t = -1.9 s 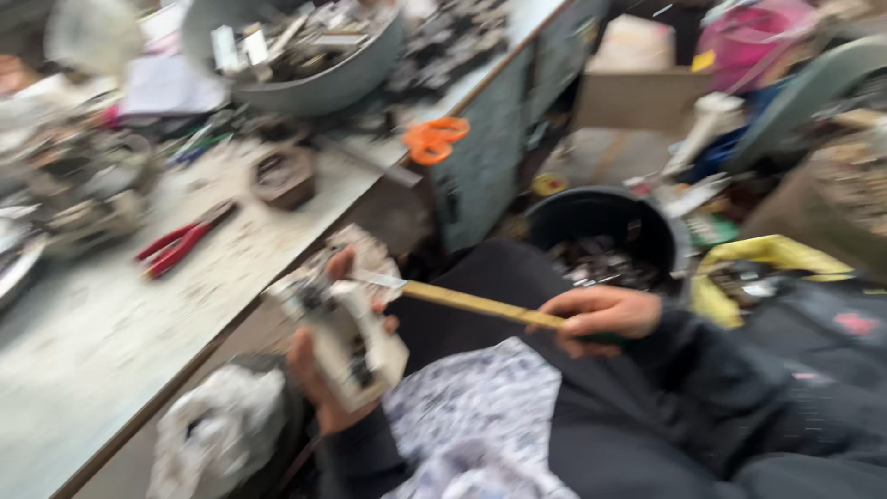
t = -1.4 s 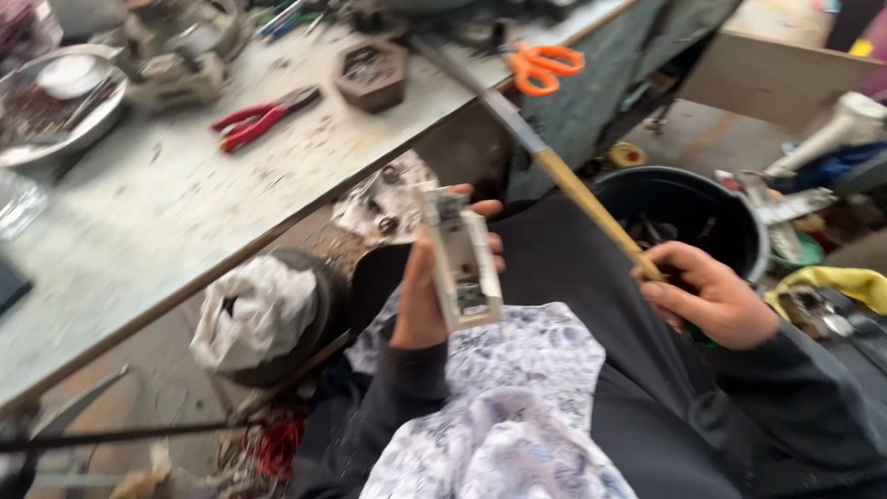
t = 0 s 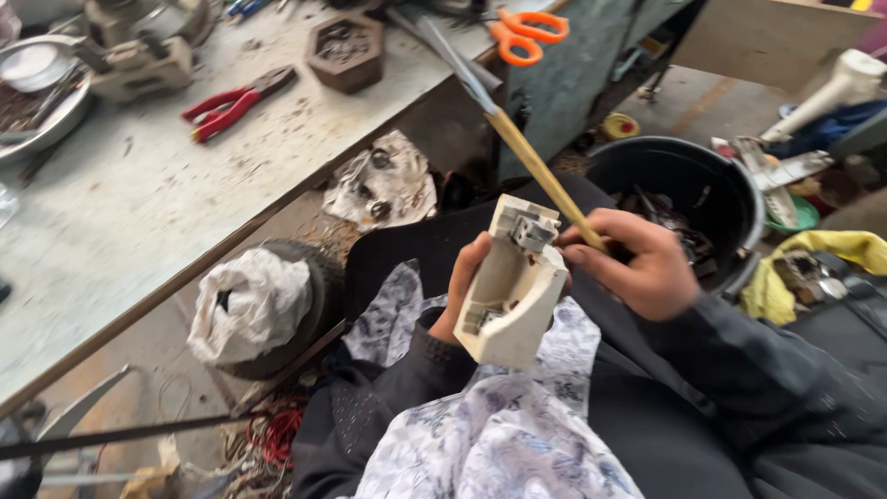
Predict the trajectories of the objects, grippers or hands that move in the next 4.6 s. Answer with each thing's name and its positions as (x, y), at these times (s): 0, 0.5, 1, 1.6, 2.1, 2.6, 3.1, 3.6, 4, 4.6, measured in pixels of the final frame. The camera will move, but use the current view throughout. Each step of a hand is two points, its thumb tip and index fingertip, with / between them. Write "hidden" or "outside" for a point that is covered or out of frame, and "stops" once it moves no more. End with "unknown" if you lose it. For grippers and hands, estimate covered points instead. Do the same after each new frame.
white ceramic fuse holder: (511, 283) (543, 294) (537, 302) (539, 303) (542, 307) (542, 306) (536, 309) (530, 308) (509, 307) (486, 304)
long yellow screwdriver with green handle: (524, 152) (530, 147) (495, 208) (487, 260) (481, 283) (482, 277) (473, 296) (475, 310) (473, 298) (443, 309)
left hand: (483, 237)/(549, 245) (525, 246)/(550, 237) (520, 241)/(566, 252) (524, 240)/(573, 266) (526, 242)/(576, 262) (528, 244)/(577, 276) (521, 246)/(572, 273) (510, 248)/(555, 264) (481, 248)/(531, 258) (458, 251)/(495, 244)
right hand: (574, 255)/(570, 244) (572, 249)/(571, 240) (579, 258)/(576, 241) (584, 269)/(579, 244) (585, 277)/(582, 248) (587, 275)/(587, 246) (581, 277)/(577, 250) (571, 272)/(562, 248) (540, 264)/(535, 242) (519, 261)/(502, 237)

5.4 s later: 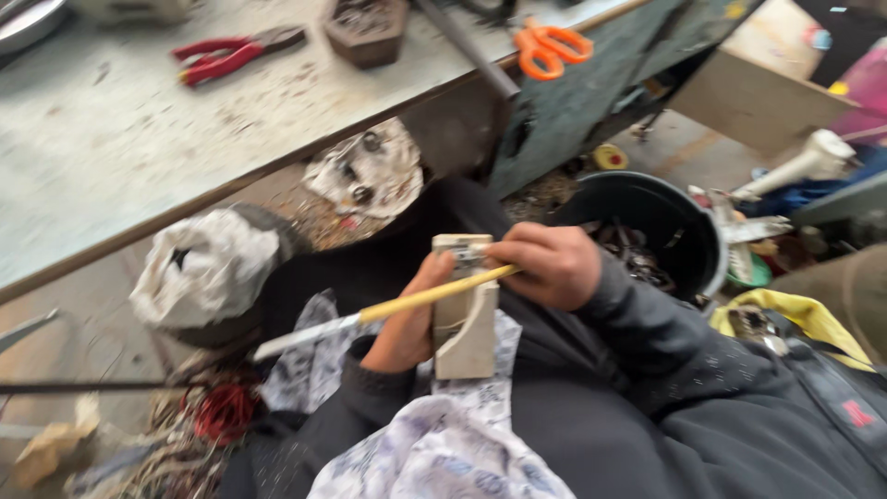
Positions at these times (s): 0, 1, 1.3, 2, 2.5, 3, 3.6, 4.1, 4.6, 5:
white ceramic fuse holder: (464, 308) (463, 308) (460, 308) (461, 307) (462, 307) (467, 308) (473, 311) (476, 307) (525, 305) (523, 306)
long yellow screwdriver with green handle: (398, 305) (382, 316) (387, 300) (388, 307) (394, 310) (397, 309) (404, 300) (408, 303) (470, 272) (473, 260)
left hand: (443, 256)/(473, 252) (442, 254)/(474, 253) (439, 252)/(471, 252) (437, 253)/(475, 254) (439, 254)/(476, 257) (446, 254)/(483, 261) (452, 254)/(490, 260) (464, 250)/(499, 267) (519, 246)/(547, 263) (521, 249)/(553, 269)
right hand: (503, 273)/(492, 249) (496, 278)/(487, 251) (493, 268)/(484, 245) (491, 271)/(485, 246) (493, 275)/(487, 252) (499, 278)/(492, 249) (507, 278)/(504, 256) (521, 291)/(515, 254) (567, 278)/(572, 255) (574, 279)/(571, 253)

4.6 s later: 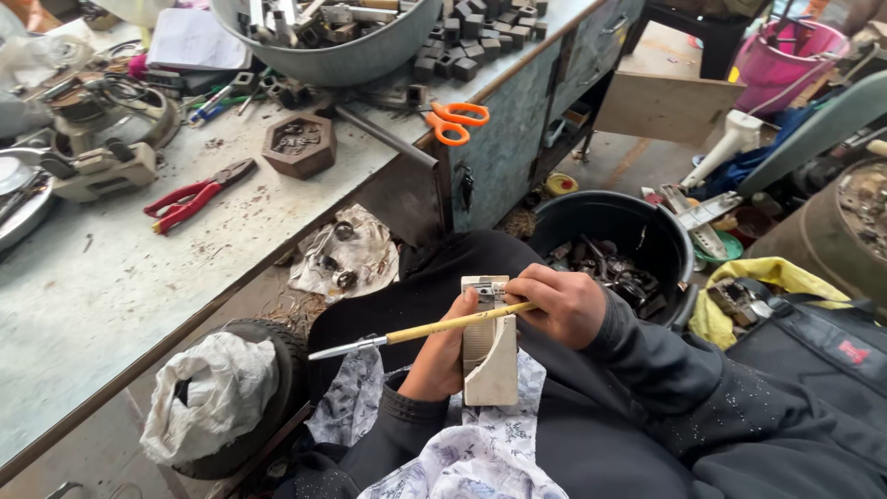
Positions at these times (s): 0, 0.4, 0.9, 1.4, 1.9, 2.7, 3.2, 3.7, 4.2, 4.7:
white ceramic fuse holder: (489, 342) (486, 343) (492, 341) (493, 343) (490, 344) (487, 345) (456, 325) (367, 306) (374, 300) (442, 316)
long yellow screwdriver with green handle: (427, 328) (426, 317) (443, 325) (442, 336) (446, 339) (443, 344) (482, 240) (275, 101) (311, 135) (361, 239)
left hand: (466, 291)/(497, 297) (467, 293)/(502, 302) (470, 291)/(500, 294) (473, 292)/(501, 296) (470, 291)/(498, 293) (465, 290)/(501, 297) (424, 277)/(467, 276) (314, 275)/(373, 268) (331, 266)/(380, 261) (408, 273)/(432, 263)
right hand: (513, 306)/(509, 285) (519, 306)/(507, 285) (515, 303)/(513, 284) (515, 304)/(515, 286) (511, 305)/(506, 287) (515, 305)/(514, 287) (510, 263)/(509, 256) (327, 156)/(329, 144) (365, 209)/(361, 206) (442, 295)/(432, 263)

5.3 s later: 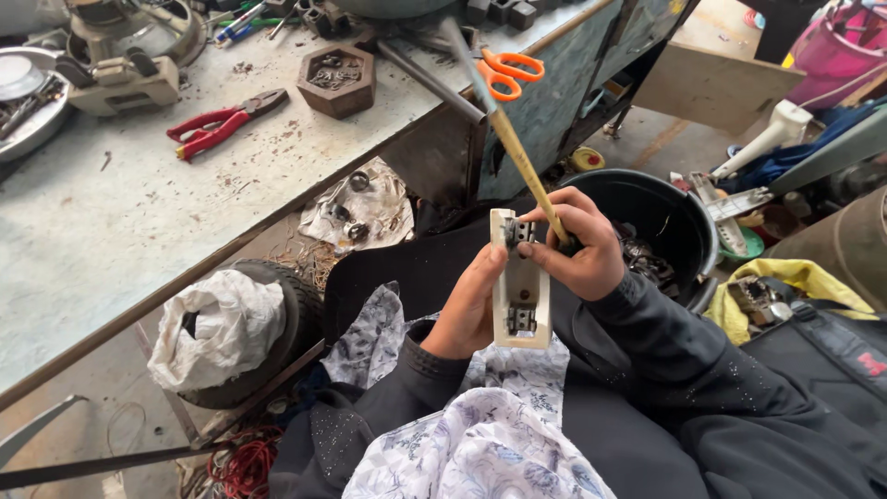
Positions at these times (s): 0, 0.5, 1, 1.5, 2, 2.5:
white ceramic fuse holder: (520, 279) (522, 286) (511, 276) (478, 264) (311, 242) (292, 235)
long yellow screwdriver with green handle: (513, 146) (488, 245) (513, 187) (523, 141) (381, 169) (289, 89)
left hand: (498, 249)/(525, 245) (509, 255)/(529, 243) (507, 258)/(514, 228) (460, 239)/(474, 214) (239, 238)/(279, 190) (227, 239)/(261, 194)
right hand: (526, 250)/(527, 218) (531, 251)/(531, 229) (542, 253)/(541, 214) (548, 243)/(548, 217) (450, 238)/(426, 187) (297, 140)/(292, 98)

